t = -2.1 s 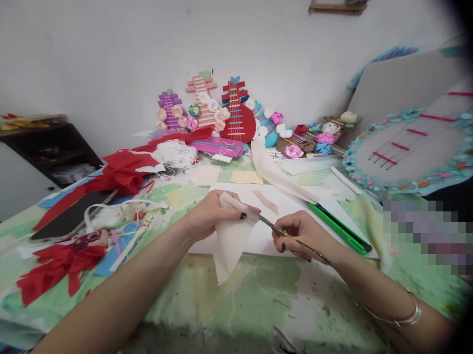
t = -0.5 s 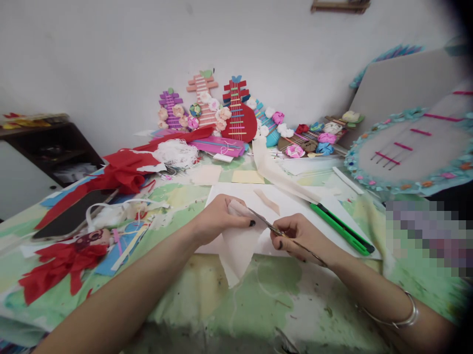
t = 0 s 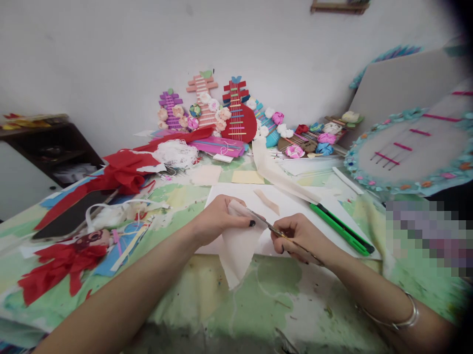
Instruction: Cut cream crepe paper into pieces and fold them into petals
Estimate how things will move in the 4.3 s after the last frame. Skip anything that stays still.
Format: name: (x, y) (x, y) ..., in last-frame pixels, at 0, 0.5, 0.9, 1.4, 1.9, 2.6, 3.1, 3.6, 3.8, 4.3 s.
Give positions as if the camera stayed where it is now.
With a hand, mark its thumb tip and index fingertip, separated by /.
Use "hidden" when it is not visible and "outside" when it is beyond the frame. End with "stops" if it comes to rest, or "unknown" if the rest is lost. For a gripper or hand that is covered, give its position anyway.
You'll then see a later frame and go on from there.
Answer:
cream crepe paper piece: (239, 245) (240, 246) (242, 251) (242, 252) (243, 252) (243, 252) (243, 253) (243, 253) (247, 249) (251, 243)
left hand: (256, 223)/(252, 221) (257, 228)/(260, 225) (259, 235)/(263, 231) (260, 236)/(260, 233) (259, 236)/(263, 233) (260, 237)/(264, 232) (260, 239)/(263, 235) (261, 238)/(264, 233) (263, 232)/(267, 231) (262, 225)/(262, 232)

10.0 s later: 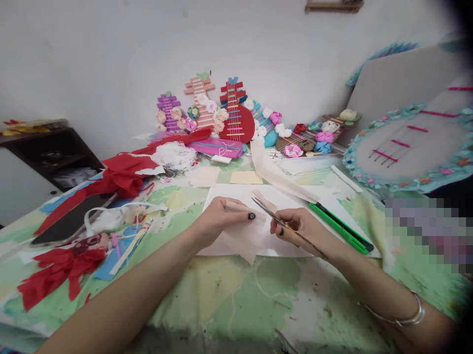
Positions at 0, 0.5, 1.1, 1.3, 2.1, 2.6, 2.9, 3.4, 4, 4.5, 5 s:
gold-handled scissors: (282, 223) (281, 230) (280, 230) (280, 230) (283, 226) (284, 229) (284, 230) (283, 230) (285, 219) (282, 215) (292, 210)
cream crepe paper piece: (246, 233) (239, 238) (239, 238) (239, 238) (238, 234) (238, 234) (237, 234) (237, 235) (240, 232) (251, 214) (258, 233)
left hand: (256, 217)/(253, 217) (253, 219)/(249, 217) (253, 219)/(249, 217) (254, 218)/(249, 217) (252, 215)/(250, 215) (252, 214)/(249, 215) (252, 215)/(249, 215) (252, 216)/(249, 215) (252, 211)/(248, 212) (238, 193)/(242, 190) (255, 216)/(254, 195)
right hand: (269, 233)/(277, 237) (270, 242)/(282, 245) (268, 245)/(282, 247) (270, 244)/(283, 248) (272, 236)/(283, 243) (272, 239)/(285, 245) (273, 240)/(284, 245) (275, 241)/(284, 247) (272, 230)/(284, 237) (270, 227)/(278, 233) (279, 222)/(286, 227)

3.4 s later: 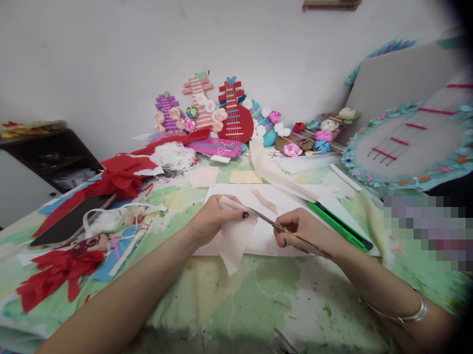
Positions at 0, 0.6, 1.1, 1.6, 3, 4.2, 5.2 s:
gold-handled scissors: (282, 229) (284, 219) (281, 215) (291, 209) (282, 215) (279, 225) (280, 228)
cream crepe paper piece: (236, 235) (238, 232) (250, 214) (257, 232) (251, 233) (237, 223) (236, 225)
left hand: (250, 215)/(248, 214) (250, 210)/(247, 212) (236, 193)/(240, 190) (253, 216)/(253, 195) (257, 214)/(257, 221) (246, 203)/(245, 201) (247, 206)/(245, 205)
right hand: (274, 241)/(283, 246) (271, 229)/(284, 236) (269, 227)/(277, 232) (278, 221)/(285, 227) (270, 226)/(274, 232) (268, 239)/(279, 243) (267, 236)/(286, 243)

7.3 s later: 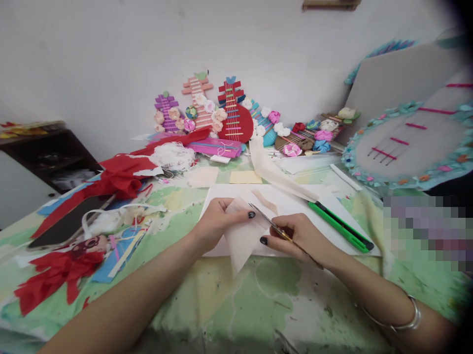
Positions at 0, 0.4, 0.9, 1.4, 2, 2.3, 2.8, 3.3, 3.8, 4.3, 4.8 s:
cream crepe paper piece: (242, 234) (243, 234) (242, 235) (243, 231) (247, 239) (249, 241) (251, 243) (251, 244) (252, 243) (253, 249) (253, 250)
left hand: (256, 214)/(255, 213) (256, 215)/(254, 214) (256, 215)/(254, 215) (255, 212)/(253, 215) (255, 215)/(254, 223) (258, 217)/(259, 225) (259, 221)/(259, 231) (259, 222)/(258, 232) (259, 220)/(260, 232) (262, 226)/(261, 235) (262, 226)/(260, 235)
right hand: (265, 239)/(287, 244) (266, 239)/(287, 243) (266, 239)/(290, 242) (265, 234)/(288, 240) (271, 243)/(278, 243) (269, 244)/(284, 245) (275, 246)/(288, 246) (272, 246)/(290, 246) stops

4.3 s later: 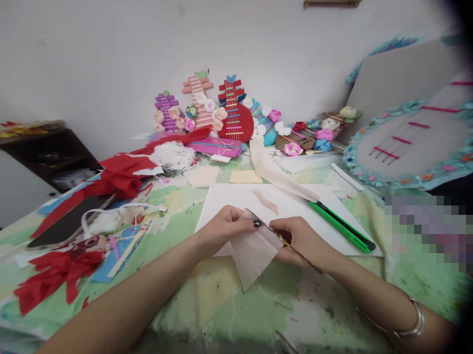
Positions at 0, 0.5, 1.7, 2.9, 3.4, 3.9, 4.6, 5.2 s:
gold-handled scissors: (281, 238) (280, 239) (297, 191) (286, 210) (287, 207) (279, 216) (296, 201) (293, 208)
cream crepe paper piece: (253, 250) (253, 250) (236, 200) (253, 218) (237, 206) (237, 206) (237, 206) hidden
cream crepe paper piece: (202, 176) (202, 176) (202, 176) (202, 176) (202, 176) (207, 172) (281, 208) (262, 223)
left hand: (263, 226)/(261, 235) (263, 226)/(260, 235) (227, 183)/(232, 182) (254, 200)/(255, 196) (226, 177)/(229, 172) (210, 184)/(211, 180) (269, 210)/(259, 214) (272, 218)/(274, 214)
right hand: (271, 249)/(281, 247) (271, 248)/(284, 249) (287, 197)/(290, 195) (269, 220)/(279, 219) (272, 215)/(278, 217) (266, 224)/(273, 226) (277, 213)/(286, 209) (272, 221)/(283, 217)

